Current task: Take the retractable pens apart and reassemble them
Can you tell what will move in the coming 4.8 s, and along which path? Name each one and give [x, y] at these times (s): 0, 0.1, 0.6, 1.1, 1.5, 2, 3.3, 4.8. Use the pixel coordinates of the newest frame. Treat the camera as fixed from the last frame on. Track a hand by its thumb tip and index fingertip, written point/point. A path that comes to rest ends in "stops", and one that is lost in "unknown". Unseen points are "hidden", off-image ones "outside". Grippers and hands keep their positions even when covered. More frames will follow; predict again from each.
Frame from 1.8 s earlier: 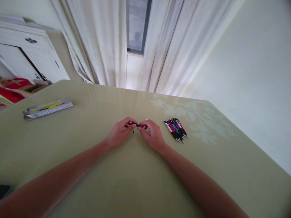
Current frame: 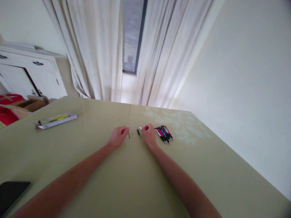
thin ink refill: [129, 135] [129, 135] [129, 135] [129, 135] [129, 135] [131, 134] [129, 123] [126, 120]
left hand: [129, 128]/[123, 134] [130, 128]/[123, 135] [129, 129]/[122, 135] [128, 128]/[121, 135] [125, 129]/[129, 127] [129, 132]/[130, 134] [132, 128]/[131, 130] [130, 125]/[128, 126]
right hand: [144, 127]/[145, 129] [144, 128]/[144, 129] [148, 126]/[148, 127] [146, 125]/[145, 130] [133, 132]/[135, 131] [135, 132]/[136, 133] [135, 133]/[135, 134] [137, 133]/[136, 127]

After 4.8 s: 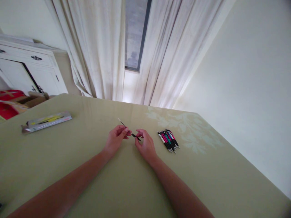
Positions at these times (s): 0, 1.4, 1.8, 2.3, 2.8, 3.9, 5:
black lower pen barrel: [136, 137] [136, 137] [135, 137] [132, 138] [125, 140] [123, 132] [129, 132]
white upper pen barrel: [144, 135] [144, 135] [144, 135] [144, 135] [142, 133] [137, 135] [139, 138]
thin ink refill: [124, 125] [126, 127] [125, 130] [126, 130] [130, 130] [131, 133] hidden
left hand: [130, 129]/[127, 130] [130, 130]/[130, 131] [128, 128]/[131, 133] [132, 131]/[135, 136] [132, 131]/[132, 134] [131, 131]/[129, 127] [131, 133]/[130, 131]
right hand: [137, 138]/[137, 131] [137, 139]/[136, 134] [136, 138]/[135, 135] [140, 135]/[141, 132] [143, 133]/[141, 131] [138, 136]/[134, 134] [136, 137]/[135, 136]

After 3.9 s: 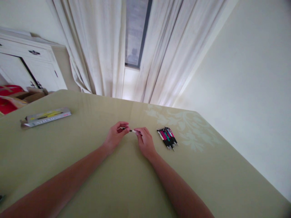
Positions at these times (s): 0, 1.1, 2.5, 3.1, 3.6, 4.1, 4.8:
black lower pen barrel: [122, 128] [128, 129] [132, 130] stops

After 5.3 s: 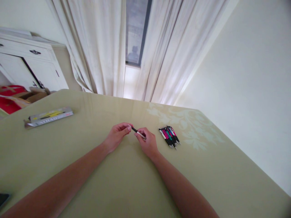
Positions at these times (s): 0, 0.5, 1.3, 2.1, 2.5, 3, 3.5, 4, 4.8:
black lower pen barrel: [134, 129] [135, 130] [135, 130] [138, 133] [135, 129] [157, 124] hidden hidden hidden
white upper pen barrel: [141, 135] [142, 135] [142, 136] [145, 136] [142, 134] [164, 117] hidden hidden hidden
bunch of colored pens: [169, 137] [169, 137] [169, 137] [169, 137] [169, 137] [169, 137] [169, 137] [167, 136] [163, 126]
left hand: [131, 128]/[132, 126] [132, 128]/[132, 126] [132, 128]/[132, 127] [135, 132]/[135, 132] [132, 127]/[132, 127] [137, 134]/[137, 133] [138, 136]/[138, 137] stops
right hand: [136, 134]/[137, 133] [136, 134]/[137, 133] [136, 133]/[135, 135] [147, 128]/[144, 128] [148, 126]/[145, 127] [165, 115]/[162, 119] [164, 132]/[172, 129] [163, 136]/[164, 131] [155, 123]/[157, 126]

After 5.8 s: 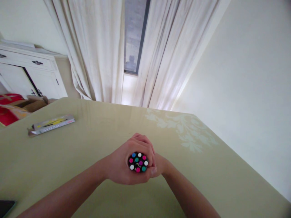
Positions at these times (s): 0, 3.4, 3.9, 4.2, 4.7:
bunch of colored pens: [138, 162] [73, 135] stops
white upper pen barrel: hidden [87, 136] [137, 140] [143, 135] [142, 135]
black lower pen barrel with refill: hidden [76, 145] [130, 140] [134, 135] [134, 136]
left hand: [156, 172]/[151, 174] [90, 136]/[87, 135] [137, 143]/[138, 141] [133, 135]/[132, 134] [132, 134]/[131, 136]
right hand: [130, 174]/[126, 145] [147, 137]/[146, 137] [139, 140]/[139, 145] [144, 133]/[146, 142] [144, 133]/[145, 141]

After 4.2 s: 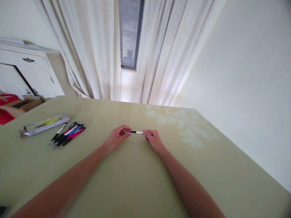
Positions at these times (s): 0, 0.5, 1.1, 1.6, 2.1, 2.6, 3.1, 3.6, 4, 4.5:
white upper pen barrel: [142, 133] [141, 133] [141, 134] [139, 135] [140, 135] [142, 132] [151, 127] [152, 124] [150, 128] [152, 130]
black lower pen barrel with refill: [133, 132] [132, 133] [132, 135] [130, 137] [131, 136] [127, 132] [127, 132] [127, 132] [126, 133] [126, 136]
left hand: [131, 132]/[131, 132] [131, 131]/[130, 134] [132, 132]/[130, 139] [132, 134]/[130, 139] [133, 134]/[132, 140] [130, 132]/[131, 133] [129, 131]/[131, 133] [129, 131]/[131, 133] [130, 132]/[131, 133] [131, 134]/[132, 136]
right hand: [143, 130]/[146, 139] [143, 130]/[144, 138] [142, 131]/[143, 139] [140, 132]/[141, 140] [141, 132]/[142, 139] [144, 130]/[144, 137] [152, 126]/[151, 129] [153, 125]/[155, 126] [151, 129]/[151, 129] [148, 130]/[148, 127]

